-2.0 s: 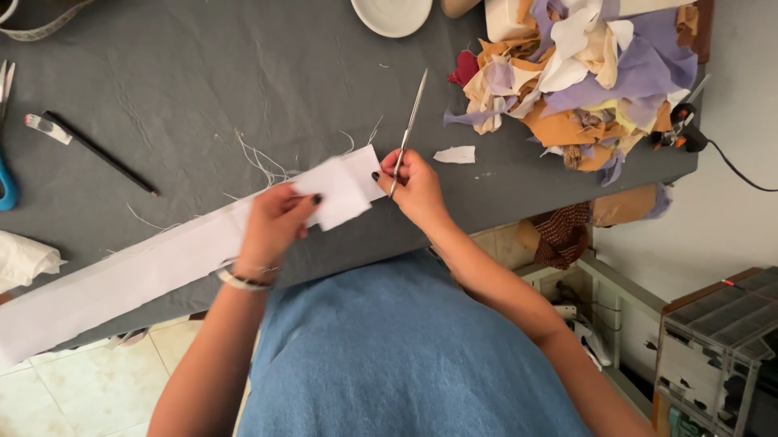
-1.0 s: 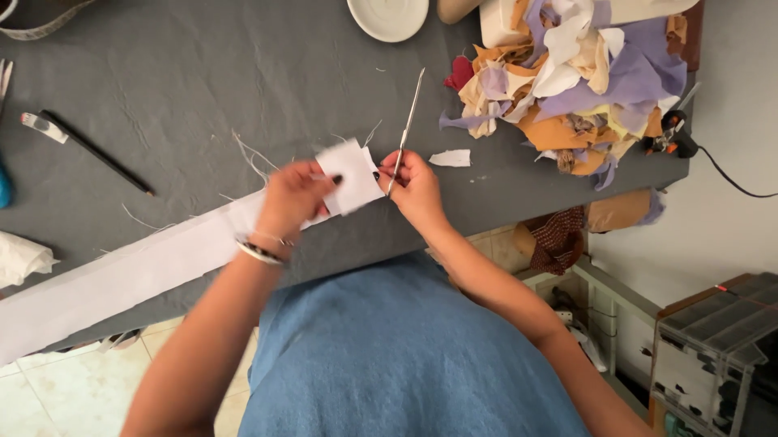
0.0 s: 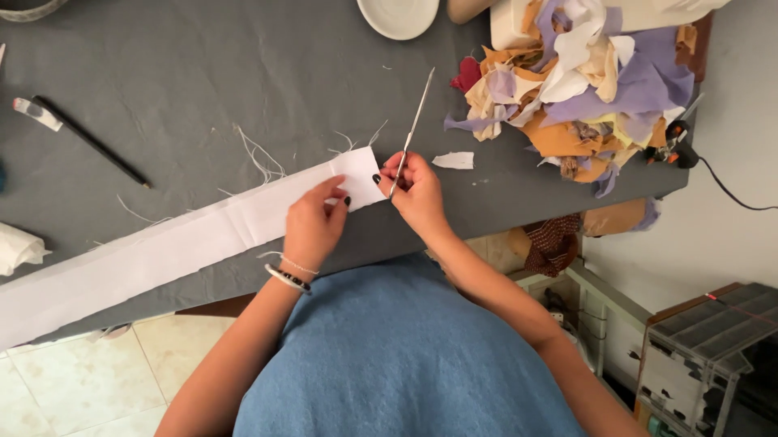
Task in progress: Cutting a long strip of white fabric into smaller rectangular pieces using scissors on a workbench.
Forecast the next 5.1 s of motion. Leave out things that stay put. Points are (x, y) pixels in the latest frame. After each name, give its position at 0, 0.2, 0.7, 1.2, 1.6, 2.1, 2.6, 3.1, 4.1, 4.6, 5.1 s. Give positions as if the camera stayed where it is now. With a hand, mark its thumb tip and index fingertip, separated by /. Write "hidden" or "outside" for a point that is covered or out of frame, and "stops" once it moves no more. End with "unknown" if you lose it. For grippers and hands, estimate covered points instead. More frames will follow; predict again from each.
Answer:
silver scissors: (408, 137) (408, 137) (377, 156) (361, 148) (358, 163) (359, 150) (446, 140) (422, 152) (400, 245) (379, 257) (371, 247)
long white fabric strip: (188, 243) (188, 243) (163, 254) (165, 248) (167, 253) (166, 252) (189, 244) stops
white fabric square: (359, 177) (357, 180) (309, 200) (317, 195) (325, 193) (262, 224) (298, 230) (367, 186) (326, 169) stops
left hand: (342, 203)/(343, 180) (340, 202)/(342, 183) (303, 207)/(300, 206) (304, 196)/(309, 191) (324, 201)/(324, 197) (256, 229)/(250, 220) (298, 228)/(292, 218) (349, 198)/(341, 178) (334, 220)/(337, 211) stops
right hand: (378, 179)/(388, 167) (377, 179)/(389, 167) (348, 202)/(359, 191) (346, 191)/(357, 179) (341, 210)/(362, 173) (354, 198)/(367, 171) (434, 175)/(451, 156) (385, 189)/(407, 184) (404, 289)/(405, 276) (379, 300)/(386, 292) (362, 291)/(373, 284)

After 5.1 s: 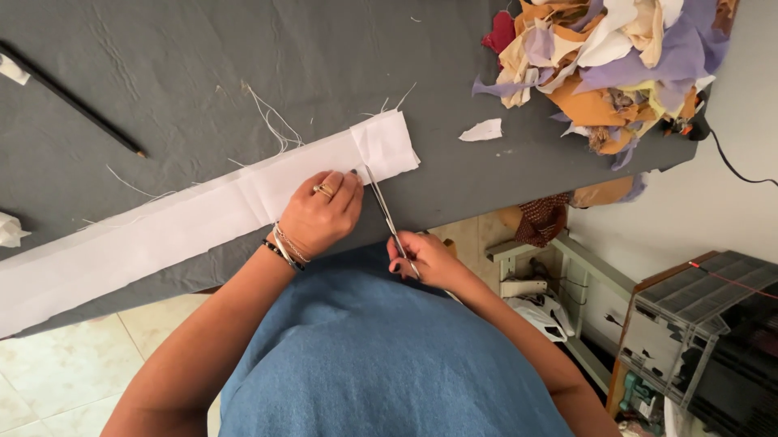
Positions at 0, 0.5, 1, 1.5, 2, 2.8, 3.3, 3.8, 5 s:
silver scissors: (390, 223) (388, 214) (387, 210) (384, 196) (385, 190) (384, 185) (374, 164) (375, 166) (460, 100)
long white fabric strip: (194, 221) (194, 221) (194, 221) (194, 221) (179, 226) (175, 227) (174, 226) (171, 229) (140, 246)
left hand: (360, 189)/(358, 185) (360, 189)/(360, 185) (357, 190)/(356, 185) (360, 189)/(357, 182) (350, 149)/(344, 139) (345, 148)/(344, 148) (343, 148)/(342, 149) (342, 144)/(342, 141) (324, 231)/(323, 223)
right hand: (384, 269)/(392, 261) (381, 257)/(391, 251) (380, 251)/(395, 250) (378, 240)/(392, 236) (383, 249)/(393, 237) (387, 242)/(404, 229) (382, 226)/(393, 207) (382, 223)/(400, 212) (479, 138)/(476, 106)

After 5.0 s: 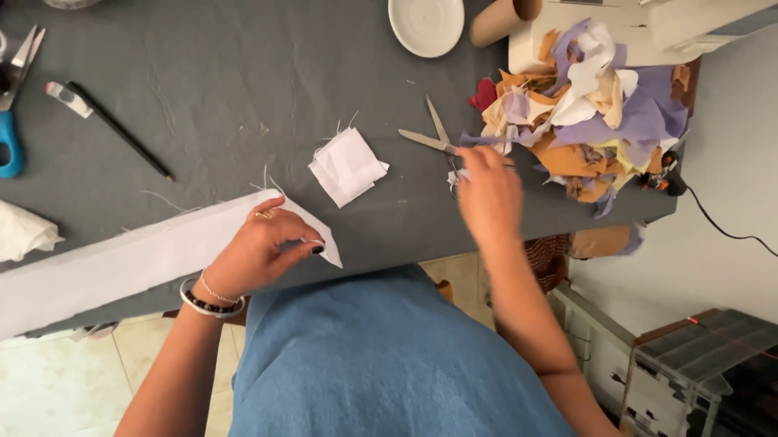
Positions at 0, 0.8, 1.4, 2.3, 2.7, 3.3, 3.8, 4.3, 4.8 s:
long white fabric strip: (158, 252) (154, 259) (172, 267) (153, 271) (235, 243) (250, 231) stops
white fabric square: (349, 164) (419, 174) (386, 176) (381, 178) (468, 162) (399, 186) stops
white fabric square: (342, 177) (342, 177) (342, 177) (379, 180) (472, 164) hidden hidden hidden hidden
left hand: (319, 251)/(319, 245) (346, 233)/(348, 233) (359, 235)/(356, 232) (353, 236)/(348, 231) (410, 186)/(410, 182) (375, 211)/(372, 198) (382, 221)/(386, 201) (384, 218)/(387, 197) (386, 207)/(385, 200)
right hand: (463, 180)/(459, 152) (431, 190)/(429, 179) (394, 187)/(394, 183) (374, 188)/(402, 162) (463, 170)/(485, 146) (399, 189)/(408, 167) (408, 193)/(420, 169) (413, 190)/(427, 169) (471, 183)/(470, 161)

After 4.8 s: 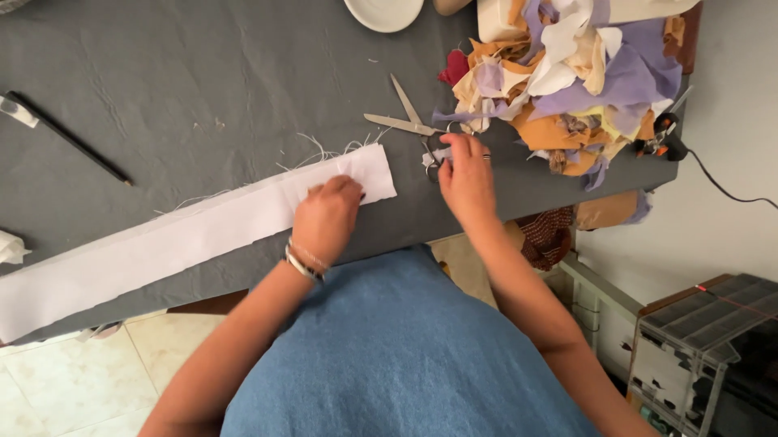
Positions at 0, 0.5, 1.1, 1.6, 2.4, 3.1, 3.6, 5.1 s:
silver scissors: (419, 129) (427, 130) (433, 130) (457, 148) (552, 137) (343, 263) (307, 244) (288, 242)
long white fabric strip: (188, 235) (188, 235) (329, 212) (278, 243) (423, 103) (371, 115) (355, 128) (305, 146)
white fabric square: (367, 174) (382, 193) (367, 196) (373, 191) (252, 192) (255, 220) (259, 229) (258, 239)
left hand: (358, 196)/(357, 189) (402, 163)/(404, 168) (377, 181)/(368, 186) (367, 178)/(366, 172) (245, 195)/(238, 190) (278, 214)/(254, 214) (282, 223)/(259, 216) (281, 230)/(263, 222)
right hand: (447, 164)/(443, 141) (438, 172)/(445, 141) (445, 174)/(452, 134) (457, 195)/(463, 163) (488, 174)/(501, 165) (364, 302)/(373, 290) (326, 298)/(337, 281) (308, 284)/(329, 273)

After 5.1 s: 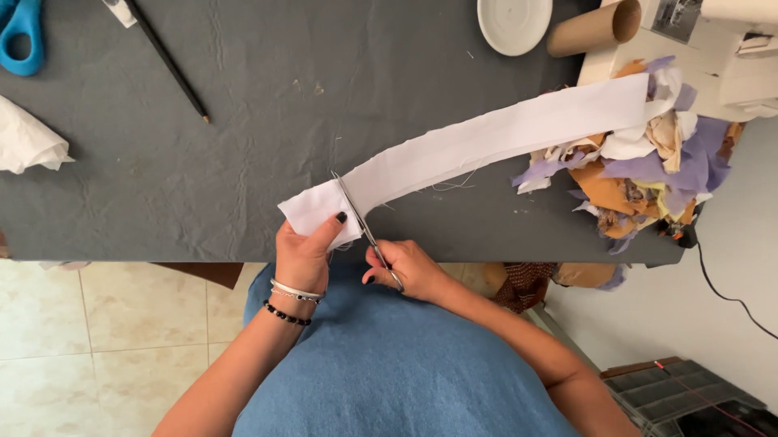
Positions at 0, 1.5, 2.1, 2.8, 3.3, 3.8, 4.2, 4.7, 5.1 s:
silver scissors: (365, 228) (386, 140) (392, 131) (366, 135) (421, 156) (405, 229) (426, 150) (367, 138) (366, 139)
white fabric square: (320, 215) (350, 180) (348, 197) (333, 186) (330, 183) (329, 187) (327, 184) (324, 186) (322, 188)
left hand: (348, 213)/(328, 199) (303, 200)/(292, 170) (303, 189)/(306, 180) (322, 184)/(312, 179) (331, 187)/(313, 179) (339, 181)/(323, 177) (328, 196)/(294, 174) (309, 224)/(287, 188) (310, 230)/(287, 194)
right hand: (362, 276)/(378, 269) (373, 180)/(377, 169) (368, 192)/(373, 181) (357, 181)/(358, 173) (400, 219)/(410, 201) (418, 266)/(406, 274) (399, 196)/(399, 183) (356, 181)/(357, 170) (356, 182)/(357, 171)

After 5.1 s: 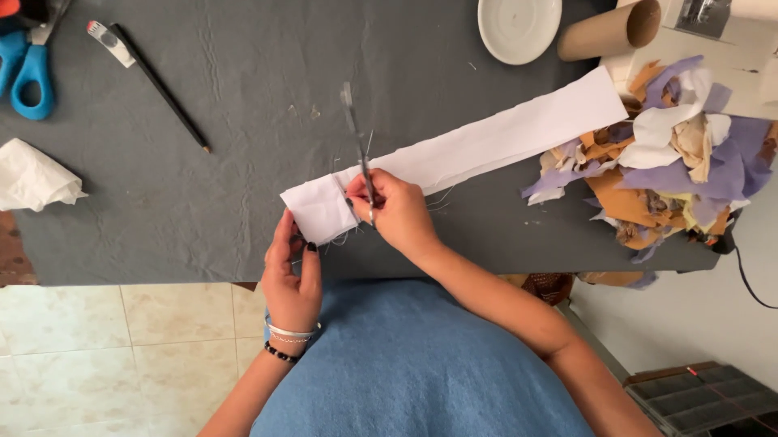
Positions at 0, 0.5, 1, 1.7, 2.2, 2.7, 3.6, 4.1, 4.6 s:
silver scissors: (362, 158) (344, 167) (346, 166) (414, 263) (384, 257) (368, 249) (375, 251) (363, 233) (356, 223)
left hand: (309, 250)/(284, 217) (305, 249)/(287, 219) (322, 240)/(312, 219) (344, 230)/(343, 217) (343, 229)/(341, 216) (337, 228)/(335, 225) (326, 230)/(328, 227) (320, 230)/(324, 226) (317, 233)/(322, 227)
right hand: (353, 201)/(354, 191) (348, 211)/(350, 199) (347, 211)/(349, 200) (434, 310)/(427, 302) (389, 309)/(390, 299) (364, 308)/(374, 291) (363, 294)/(380, 290) (353, 279)/(372, 275) (346, 268)/(365, 265)

